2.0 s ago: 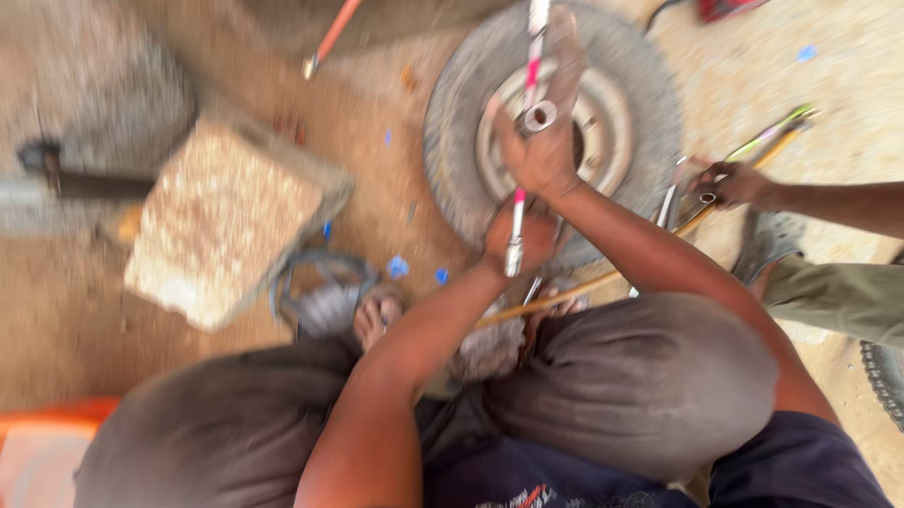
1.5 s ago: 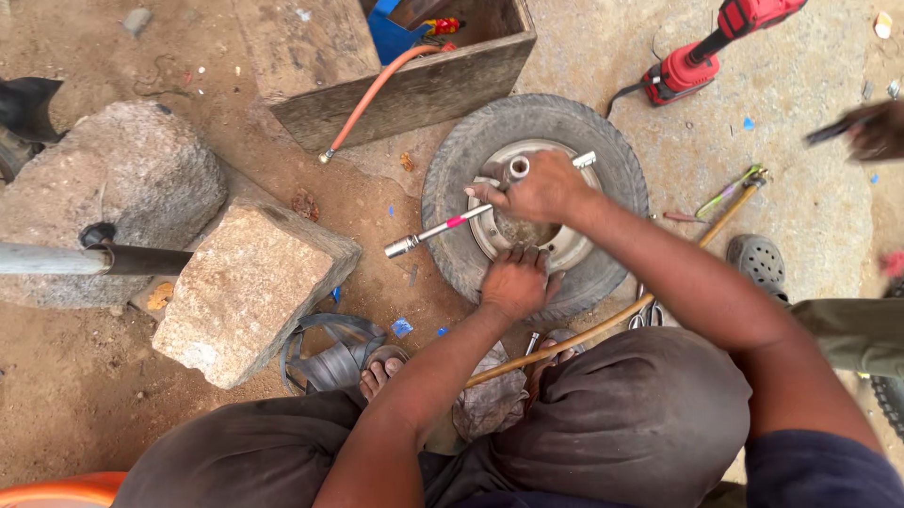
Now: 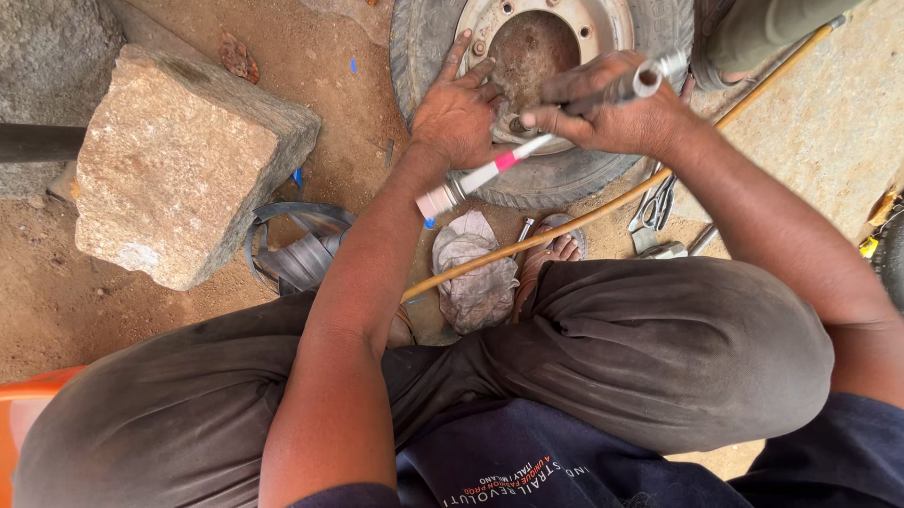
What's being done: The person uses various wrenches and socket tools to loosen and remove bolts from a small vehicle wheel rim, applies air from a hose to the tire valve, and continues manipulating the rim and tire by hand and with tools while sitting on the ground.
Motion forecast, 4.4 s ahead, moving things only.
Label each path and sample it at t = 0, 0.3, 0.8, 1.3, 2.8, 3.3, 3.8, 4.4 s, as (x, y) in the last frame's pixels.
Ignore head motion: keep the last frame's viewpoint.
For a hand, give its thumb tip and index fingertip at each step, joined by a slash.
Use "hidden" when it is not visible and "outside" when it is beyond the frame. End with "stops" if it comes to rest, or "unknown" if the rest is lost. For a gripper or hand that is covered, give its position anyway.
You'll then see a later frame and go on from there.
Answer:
cross lug wrench with pink tape: (576, 116) (566, 120) (585, 131) (571, 143) hidden (733, 116) (703, 115) (680, 116)
left hand: (522, 158)/(493, 105) (526, 160)/(493, 110) (524, 158)/(510, 100) (526, 160)/(496, 108) (517, 176)/(492, 118) (509, 171)/(481, 116) (510, 179)/(482, 122) (505, 172)/(471, 122)
right hand: (528, 114)/(542, 96) (552, 89)/(561, 64) (543, 142)/(568, 116) (525, 132)/(570, 51) unknown

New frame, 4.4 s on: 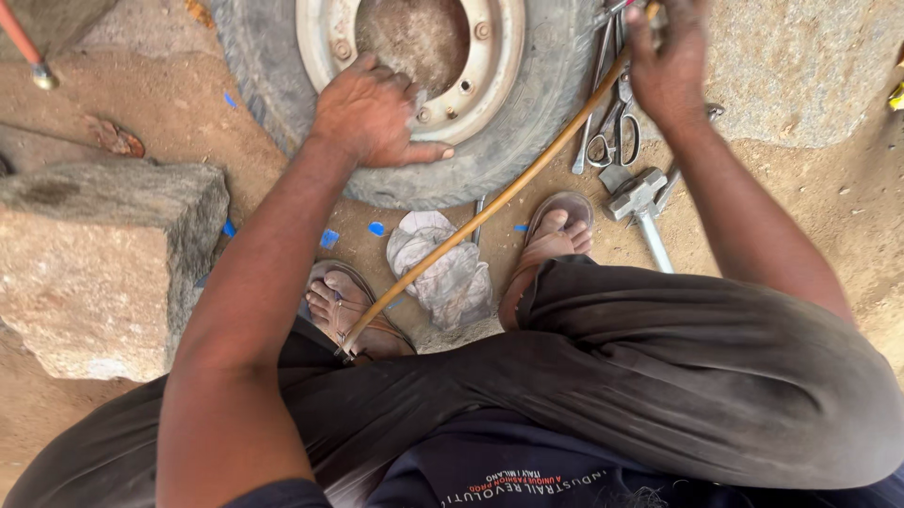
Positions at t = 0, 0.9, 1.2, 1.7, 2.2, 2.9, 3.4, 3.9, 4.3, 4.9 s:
cross lug wrench with pink tape: (636, 7) outside outside outside outside outside outside outside (489, 20) (433, 5)
left hand: (447, 160)/(396, 108) (459, 178)/(402, 143) (461, 181)/(397, 150) (472, 167)/(413, 142) (476, 166)/(423, 132) (480, 166)/(422, 135) (477, 167)/(423, 132) (470, 172)/(419, 135) stops
right hand: (629, 15)/outside outside outside outside outside outside outside outside (501, 27)/outside (432, 7)/outside

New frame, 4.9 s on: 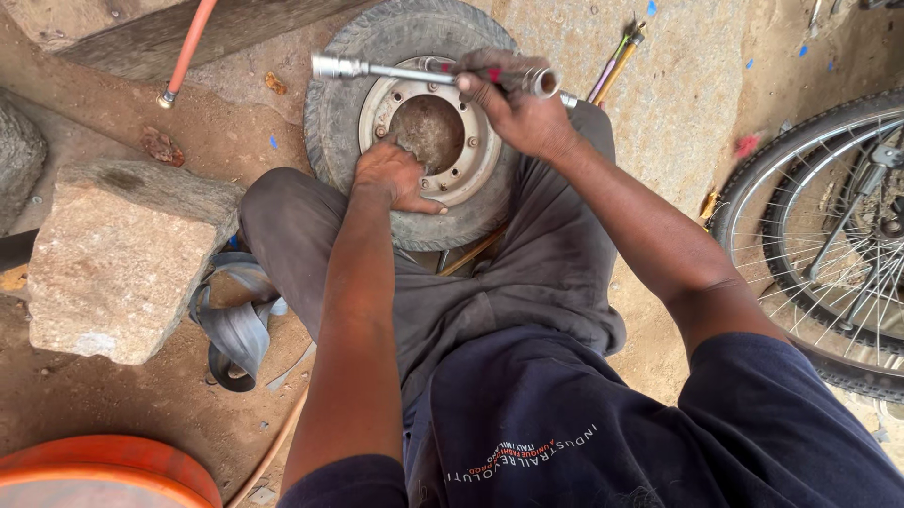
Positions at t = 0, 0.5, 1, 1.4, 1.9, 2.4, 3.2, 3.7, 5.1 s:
cross lug wrench with pink tape: (473, 80) (493, 37) (464, 46) (430, 86) (481, 75) (464, 78) (449, 80) (448, 96) (445, 102)
left hand: (441, 219)/(401, 185) (440, 220)/(400, 186) (445, 220)/(398, 189) (443, 217)/(402, 187) (442, 220)/(395, 194) (443, 224)/(398, 196) (465, 197)/(423, 168) (467, 203)/(425, 178) (457, 210)/(415, 186)
right hand: (465, 85)/(462, 74) (526, 1)/(490, 31) (482, 5)/(452, 39) (431, 39)/(413, 88) (483, 40)/(454, 106) (442, 53)/(476, 100) (470, 109)/(491, 100) (459, 136)/(469, 148) (453, 125)/(433, 99)

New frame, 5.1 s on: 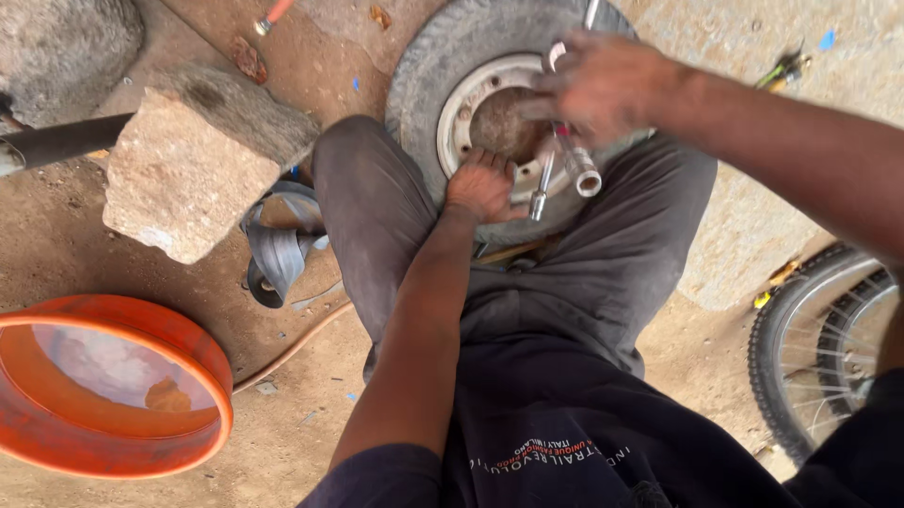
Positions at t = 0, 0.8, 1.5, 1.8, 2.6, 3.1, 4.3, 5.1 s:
cross lug wrench with pink tape: (562, 120) (546, 130) (607, 173) (584, 176) (582, 195) (580, 210) (489, 141) (481, 139)
left hand: (530, 214)/(497, 172) (540, 212)/(502, 168) (541, 208)/(495, 177) (541, 210)/(507, 180) (538, 212)/(501, 167) (542, 211)/(514, 159) (543, 201)/(509, 159) (540, 207)/(506, 167)
right hand: (561, 148)/(552, 110) (532, 138)/(553, 125) (576, 159)/(592, 163) (561, 163)/(575, 152) (590, 215)/(626, 190) (562, 218)/(581, 181) (458, 122)/(476, 121) (509, 156)/(519, 131)

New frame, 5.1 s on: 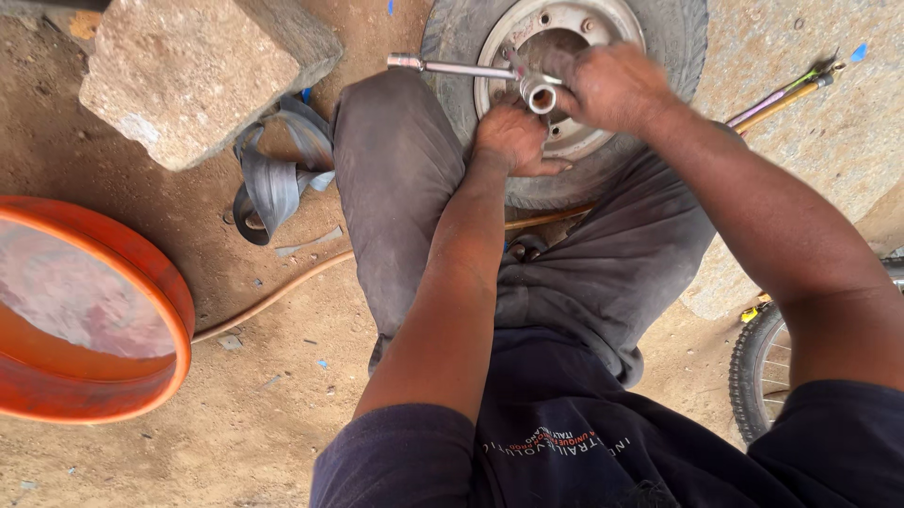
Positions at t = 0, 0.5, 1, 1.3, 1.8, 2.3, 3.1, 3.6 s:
cross lug wrench with pink tape: (520, 76) (510, 100) (511, 68) (523, 60) (528, 75) (546, 64) (525, 63) hidden
left hand: (562, 172)/(530, 127) (560, 170)/(532, 124) (560, 167)/(521, 128) (563, 174)/(531, 119) (555, 147)/(544, 119) (565, 159)/(539, 124) (557, 167)/(535, 136) (564, 170)/(535, 118)
right hand: (547, 100)/(561, 75) (494, 122)/(520, 107) (538, 48)/(493, 44) (531, 34)/(529, 28) (512, 106)/(565, 78) (524, 29)/(607, 19) (491, 38)/outside unknown

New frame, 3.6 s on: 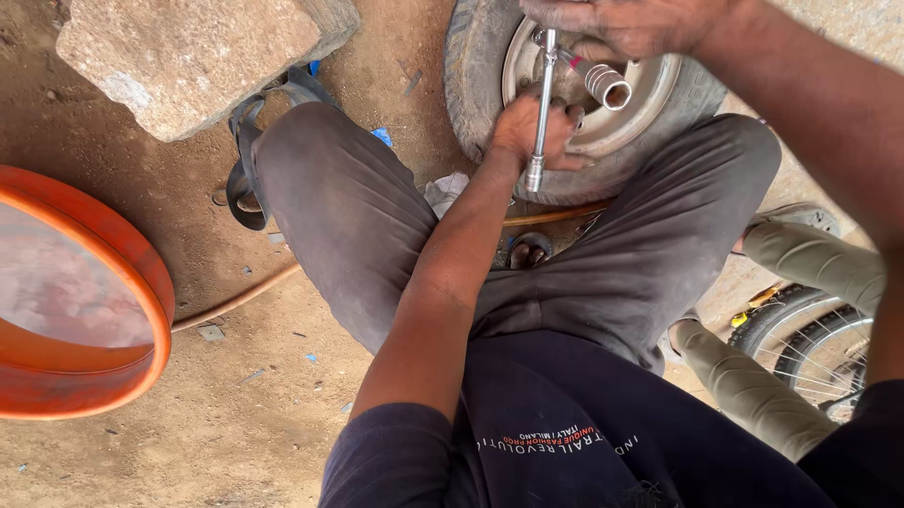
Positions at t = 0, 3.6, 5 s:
cross lug wrench with pink tape: hidden (644, 84) (624, 111)
left hand: (584, 169)/(556, 116) (575, 114)/(566, 47) (574, 117)/(590, 32)

